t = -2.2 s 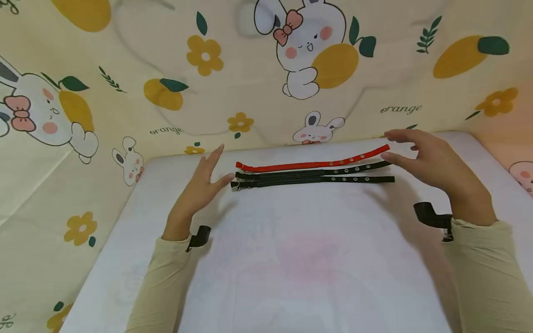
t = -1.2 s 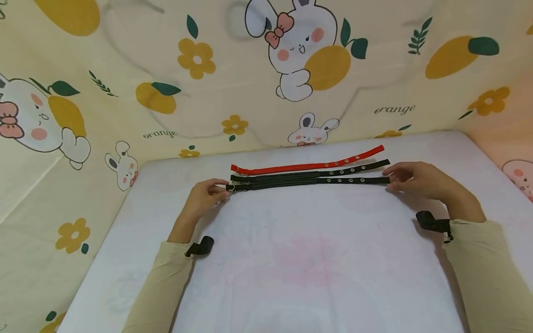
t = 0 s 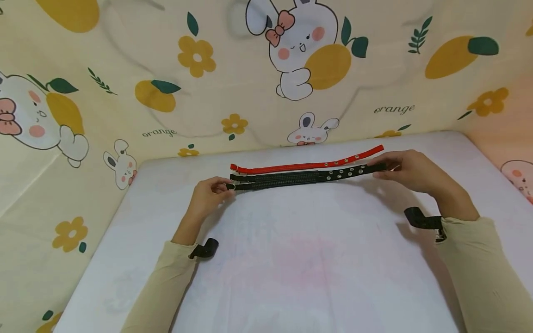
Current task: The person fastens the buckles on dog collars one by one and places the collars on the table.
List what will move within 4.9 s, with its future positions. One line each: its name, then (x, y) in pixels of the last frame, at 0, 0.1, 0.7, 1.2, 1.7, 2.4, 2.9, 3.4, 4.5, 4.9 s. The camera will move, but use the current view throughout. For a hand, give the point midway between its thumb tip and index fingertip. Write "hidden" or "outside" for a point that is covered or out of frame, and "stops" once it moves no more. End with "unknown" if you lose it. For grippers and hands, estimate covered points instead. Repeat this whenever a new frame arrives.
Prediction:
black dog collar: (305, 180) (304, 180) (304, 193) (297, 191) (295, 194) (297, 203) (296, 204) (297, 206) (295, 212) (297, 212)
left hand: (238, 188) (237, 186) (243, 173) (246, 170) (249, 169) (255, 169) (256, 165) (260, 168) (268, 171) (271, 172)
right hand: (376, 173) (374, 169) (367, 160) (348, 159) (339, 168) (325, 163) (320, 162) (316, 167) (305, 178) (300, 184)

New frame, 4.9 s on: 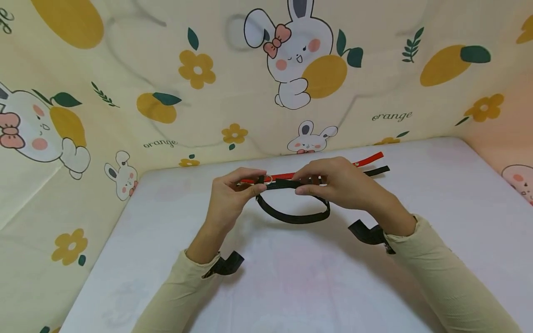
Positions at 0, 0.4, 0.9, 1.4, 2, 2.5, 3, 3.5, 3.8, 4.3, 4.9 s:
right hand: (299, 190) (296, 192) (295, 191) (294, 189) (291, 184) (287, 187) (299, 181) (296, 181) (294, 184) (289, 186) (289, 187)

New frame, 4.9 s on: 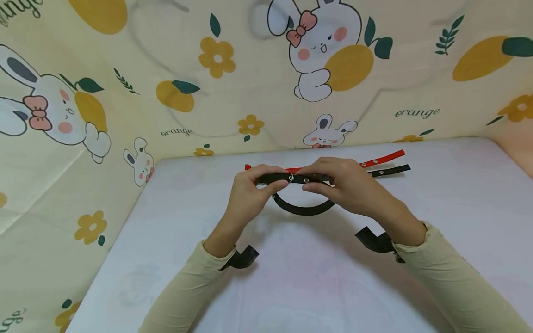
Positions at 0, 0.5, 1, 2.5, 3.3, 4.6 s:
black dog collar: (306, 211) (301, 209) (302, 207) (297, 218) (293, 213) (297, 208)

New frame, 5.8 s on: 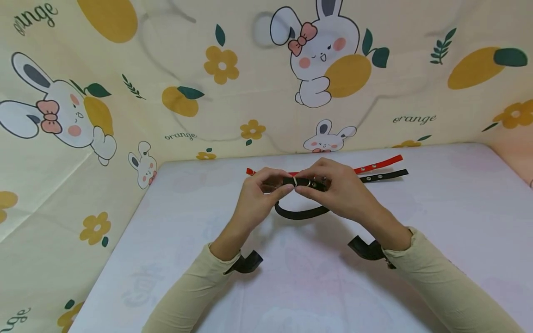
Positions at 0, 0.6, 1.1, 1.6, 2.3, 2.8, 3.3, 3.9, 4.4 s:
left hand: (296, 182) (289, 178) (284, 173) (298, 184) (290, 179) (291, 179) (295, 185) (292, 182) (292, 182)

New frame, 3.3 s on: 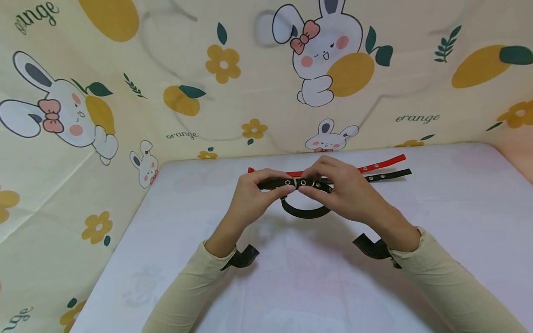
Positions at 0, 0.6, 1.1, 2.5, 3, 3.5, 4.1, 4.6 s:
left hand: (297, 185) (294, 181) (294, 181) (296, 175) (296, 175) (295, 174) (292, 173) (287, 171)
right hand: (307, 188) (310, 186) (309, 186) (314, 169) (315, 170) (317, 173) (316, 171) (320, 169)

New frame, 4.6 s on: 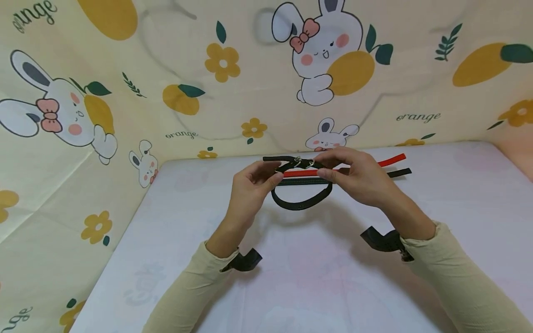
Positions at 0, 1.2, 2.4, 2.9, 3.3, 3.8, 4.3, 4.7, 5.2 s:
black dog collar: (300, 205) (292, 207) (292, 205) (291, 202) (292, 205) (297, 211) (305, 216) stops
left hand: (287, 170) (296, 181) (297, 182) (298, 183) (299, 182) (294, 177) (290, 176) (296, 179) (285, 169)
right hand: (320, 168) (306, 177) (309, 184) (308, 187) (305, 184) (308, 185) (310, 179) (313, 176) (320, 163)

